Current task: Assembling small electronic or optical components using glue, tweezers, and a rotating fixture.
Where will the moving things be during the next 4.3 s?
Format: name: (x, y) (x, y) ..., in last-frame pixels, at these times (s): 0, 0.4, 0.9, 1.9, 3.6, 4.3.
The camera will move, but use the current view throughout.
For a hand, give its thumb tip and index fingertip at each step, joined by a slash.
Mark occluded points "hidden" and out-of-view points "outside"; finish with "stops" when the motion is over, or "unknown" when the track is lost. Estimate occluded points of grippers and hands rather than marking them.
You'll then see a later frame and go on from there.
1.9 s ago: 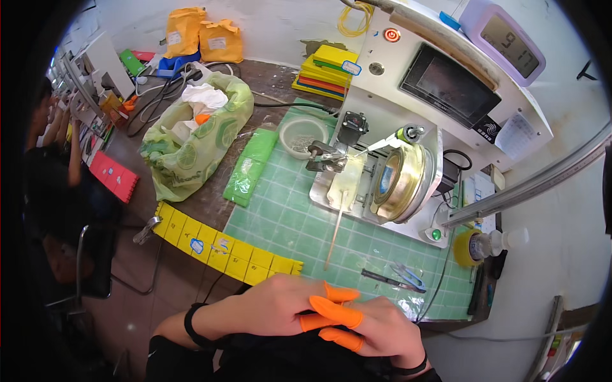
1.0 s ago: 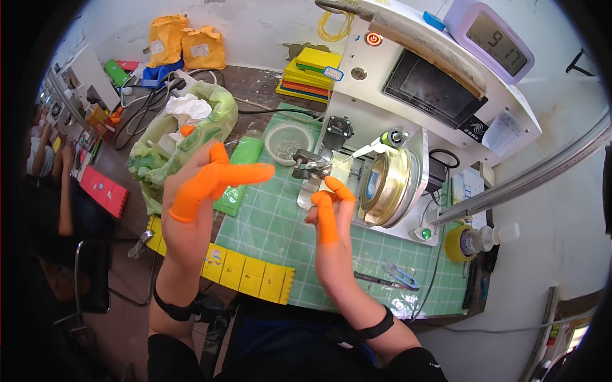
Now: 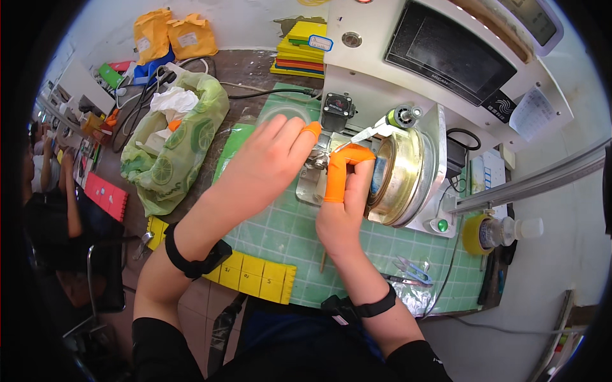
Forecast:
white glue bottle with needle tip: (528, 229) (528, 229) (528, 229) (528, 229) (444, 168) (438, 166)
tiny metal component with thin line: (325, 156) (328, 156) (333, 156) hidden hidden (342, 191)
left hand: (286, 160)/(312, 127) (298, 179)/(308, 171) (317, 163)/(322, 149) (324, 183)/(328, 176) unknown
right hand: (327, 164)/(335, 153) (327, 166)/(334, 156) (338, 163)/(336, 157) (518, 266)/(510, 254) (438, 164)/(445, 132) (430, 165)/(431, 132)

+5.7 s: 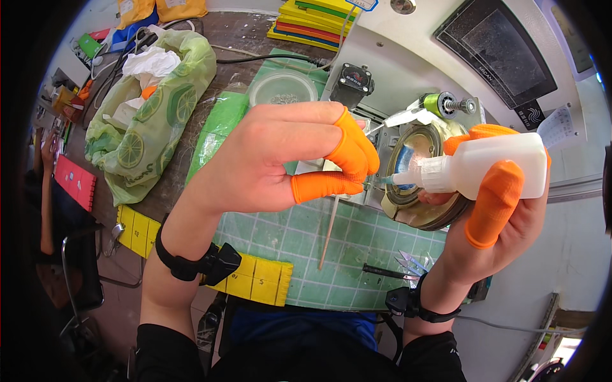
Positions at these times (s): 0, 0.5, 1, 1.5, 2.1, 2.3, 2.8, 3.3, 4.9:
white glue bottle with needle tip: (482, 168) (478, 166) (458, 293) (482, 293) (476, 283) (478, 278) (486, 275) (468, 285) (469, 284)
teal lighter: hidden hidden (492, 273) (492, 273) (492, 273) (492, 273) (492, 273) (492, 273) (437, 329)
long black hand tool: hidden hidden (479, 271) (479, 271) (478, 268) (479, 262) (484, 249) stops
right hand: (506, 176)/(490, 129) (507, 176)/(486, 129) (429, 315)/(461, 276) (483, 285)/(481, 292) (467, 287)/(476, 280) (465, 284)/(478, 274) (484, 274)/(485, 278) (469, 286)/(473, 286) (436, 317)/(421, 324)

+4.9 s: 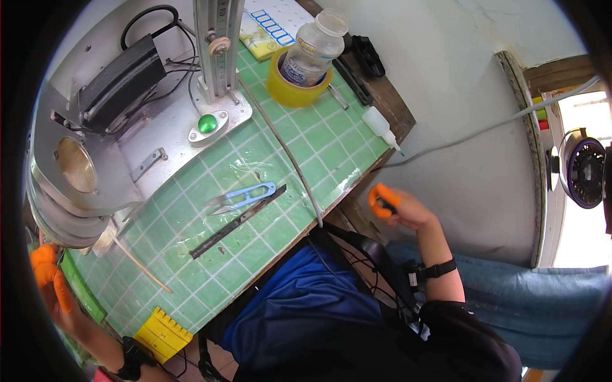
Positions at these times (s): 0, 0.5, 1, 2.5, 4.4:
teal lighter: (385, 204) (393, 180) (401, 179) (403, 169) (403, 169)
right hand: (377, 189)/(370, 208) (401, 170)/(388, 186) (410, 169)/(397, 185) (407, 161)/(400, 177) (408, 162)/(400, 178)

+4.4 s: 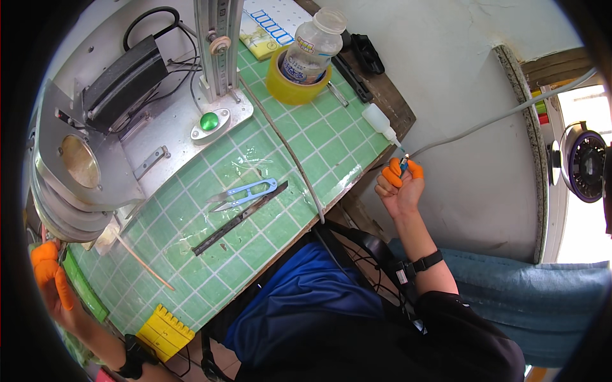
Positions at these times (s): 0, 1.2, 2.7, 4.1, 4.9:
white glue bottle with needle tip: (380, 122) (379, 117) (352, 9) (58, 109) (52, 132)
teal lighter: (404, 165) (378, 90) (378, 90) hidden hidden
left hand: (57, 267)/(55, 260) (69, 266)/(61, 261) (76, 273)/(66, 269) (78, 259)/(65, 257) unknown
right hand: (409, 159)/(401, 175) (377, 124)/(385, 113) (337, 6)/(340, 2) unknown

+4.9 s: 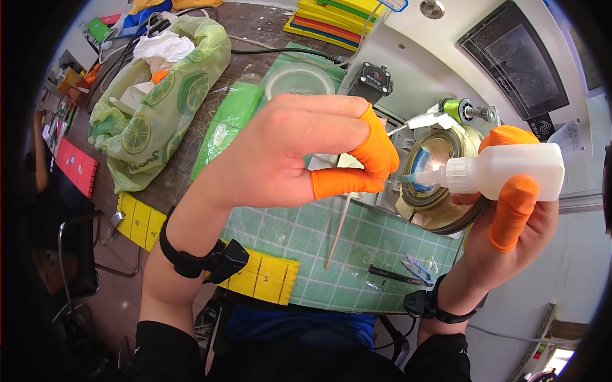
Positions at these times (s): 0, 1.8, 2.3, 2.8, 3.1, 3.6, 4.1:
white glue bottle with needle tip: (499, 173) (565, 246) (555, 247) (544, 248) (537, 248) stops
right hand: (518, 184)/(507, 138) (540, 236)/(540, 231) unknown

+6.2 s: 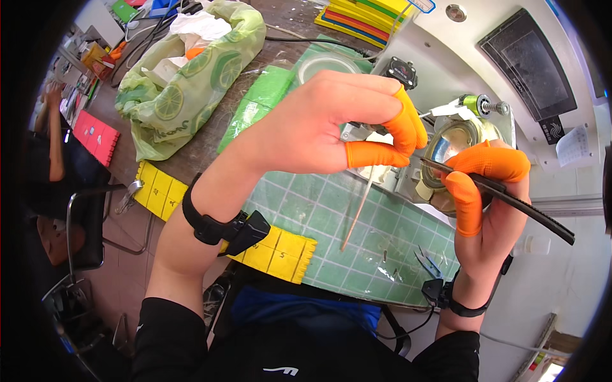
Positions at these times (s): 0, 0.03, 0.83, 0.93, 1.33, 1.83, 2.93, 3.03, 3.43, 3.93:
long black hand tool: (497, 194) (497, 194) (485, 201) (483, 204) (545, 263) (503, 269) stops
tiny metal component with thin line: (413, 159) (413, 159) (407, 159) (409, 160) (410, 169) hidden (70, 203) (75, 211) (124, 269) (418, 357)
left hand: (393, 165)/(397, 147) (393, 166)/(397, 147) (388, 166)/(394, 149) (389, 168)/(397, 150) (389, 171)/(395, 158) (370, 150)/(373, 140) (67, 232)/(64, 219) (76, 284)/(72, 284) (53, 247)/(45, 232) (395, 364)/(402, 363)
right hand: (425, 181)/(456, 166) (426, 181)/(457, 166) (421, 189)/(444, 170) (420, 193)/(443, 174) (512, 246)/(531, 232) (417, 266)/(429, 257) (508, 261)/(521, 252) (508, 253)/(521, 245) (423, 333)/(441, 304) (464, 375)/(459, 337)

